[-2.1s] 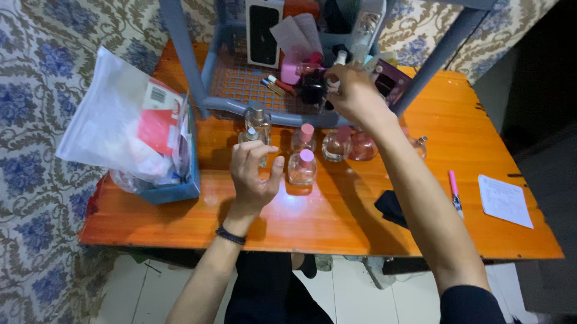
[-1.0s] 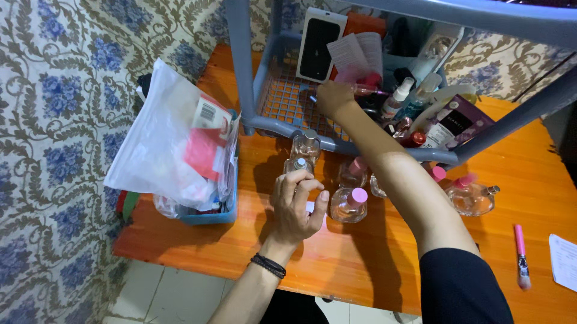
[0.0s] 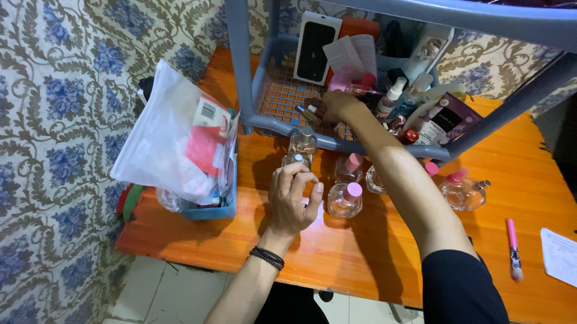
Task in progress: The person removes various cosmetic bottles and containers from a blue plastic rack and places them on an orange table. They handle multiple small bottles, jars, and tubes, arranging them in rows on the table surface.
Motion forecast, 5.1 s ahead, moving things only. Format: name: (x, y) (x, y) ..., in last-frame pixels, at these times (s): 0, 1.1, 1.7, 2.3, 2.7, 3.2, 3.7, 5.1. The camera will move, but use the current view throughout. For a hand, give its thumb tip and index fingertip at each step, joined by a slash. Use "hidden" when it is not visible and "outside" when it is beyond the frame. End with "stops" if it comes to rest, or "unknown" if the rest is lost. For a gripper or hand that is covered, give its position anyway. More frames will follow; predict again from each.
red tube with white cap: hidden (526, 184) (459, 193) (447, 190) (454, 191) stops
round clear perfume bottle: (463, 194) (463, 194) (463, 194) (463, 194) (463, 194) (463, 194) (463, 195) (553, 220)
clear perfume bottle with silver top: (303, 142) (303, 142) (303, 142) (303, 142) (303, 142) (303, 142) (303, 142) (304, 156)
left hand: (320, 184)/(314, 179) (327, 191)/(320, 187) (327, 193)/(321, 190) (327, 193)/(320, 190) (311, 188)/(305, 185) (298, 185)/(285, 171) (312, 187)/(288, 161) (312, 148)/(320, 136)
right hand: (329, 126)/(330, 115) (523, 178)/(529, 178) (464, 194)/(464, 185) (453, 186)/(455, 171) (468, 192)/(475, 173) (496, 204)/(524, 170) (474, 212)/(486, 184) (541, 239)/outside

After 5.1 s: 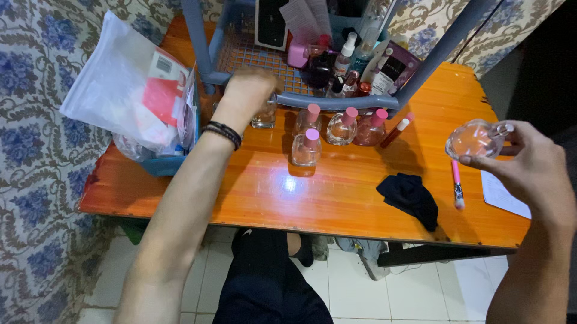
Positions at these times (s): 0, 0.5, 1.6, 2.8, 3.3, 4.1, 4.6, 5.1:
round clear perfume bottle: (475, 142) (394, 126) (267, 108) (275, 106) stops
clear perfume bottle with silver top: (264, 111) (252, 108) (243, 113) hidden (234, 91) stops
slim vial with blue cap: (270, 74) (270, 74) (270, 74) (270, 74) (270, 74) (285, 51) (433, 103) (418, 129)
left hand: (271, 102)/(277, 90) (253, 105)/(259, 86) (241, 97)/(244, 86) (266, 89)/(274, 71) (250, 90)/(260, 79) (259, 99)/(269, 89) (282, 108)/(289, 105) (305, 132)/(313, 125)
right hand: (468, 161)/(500, 131) (396, 151)/(408, 110) (269, 127)/(274, 98) (320, 67)/(317, 50) (299, 60)/(295, 53) (288, 65)/(290, 58) (422, 115)/(424, 111) (412, 137)/(414, 133)

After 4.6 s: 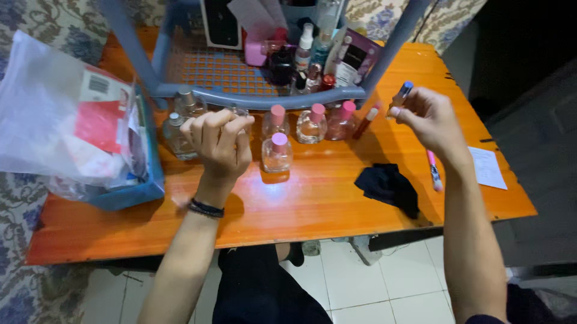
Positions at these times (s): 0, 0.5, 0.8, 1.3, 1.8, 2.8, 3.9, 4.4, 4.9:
slim vial with blue cap: (399, 99) (389, 123) (387, 125) (382, 127) stops
slim vial with purple cap: (277, 47) (277, 47) (277, 47) (277, 47) (277, 47) hidden (289, 18) (408, 86) (389, 137)
left hand: (241, 125)/(249, 121) (271, 147)/(279, 138) (268, 148)/(278, 137) (267, 144)/(274, 131) (244, 129)/(247, 115) (245, 122)/(246, 110) (245, 120)/(246, 110) (250, 126)/(253, 119) (252, 133)/(256, 126)
right hand: (391, 110)/(392, 105) (384, 130)/(386, 125) (383, 131)/(385, 126) (387, 134)/(391, 116) (322, 79)/(319, 68) (279, 48)/(284, 47) (297, 18)/(300, 12) (411, 72)/(420, 70) (393, 130)/(399, 124)

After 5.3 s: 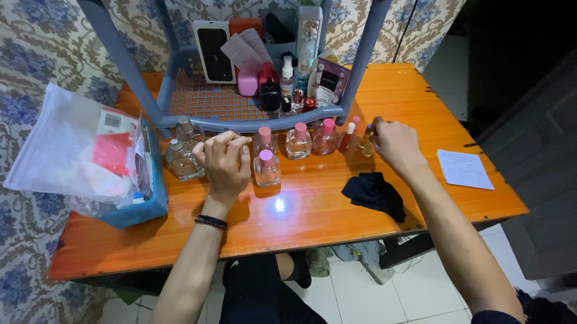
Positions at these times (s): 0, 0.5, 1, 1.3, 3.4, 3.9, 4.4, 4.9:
left hand: (245, 146)/(247, 140) (249, 144)/(251, 138) (219, 39)/(216, 23) outside (175, 64)/(176, 55) (251, 129)/(250, 126) (279, 155)/(280, 151) (297, 138)/(296, 131)
right hand: (372, 137)/(378, 130) (370, 93)/(384, 81) outside outside unknown

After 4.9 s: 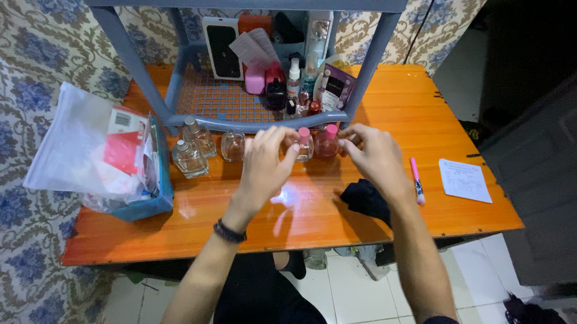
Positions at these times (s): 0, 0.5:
left hand: (296, 146)/(296, 139) (290, 86)/(287, 62)
right hand: (340, 141)/(342, 137) (332, 106)/(341, 97)

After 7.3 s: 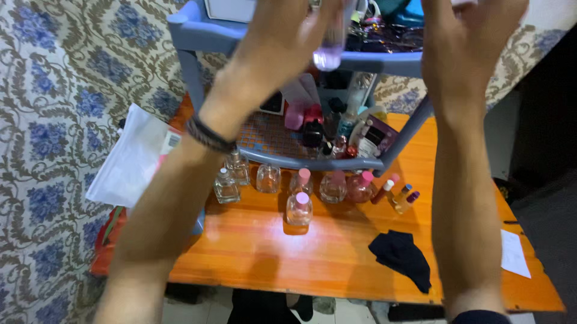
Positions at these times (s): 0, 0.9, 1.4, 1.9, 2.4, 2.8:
small spray bottle with white nozzle: (332, 38) (382, 205) (441, 201) (446, 205) stops
left hand: (333, 7)/(332, 7) (383, 214)/(384, 188) (382, 238)/(383, 215) (370, 199)/(372, 184) (376, 135)/(389, 118) (375, 118)/(379, 115)
right hand: outside (362, 227)/(375, 212) (422, 215)/(440, 207) (444, 216)/(481, 208) (414, 218)/(431, 212) (411, 218)/(428, 211)

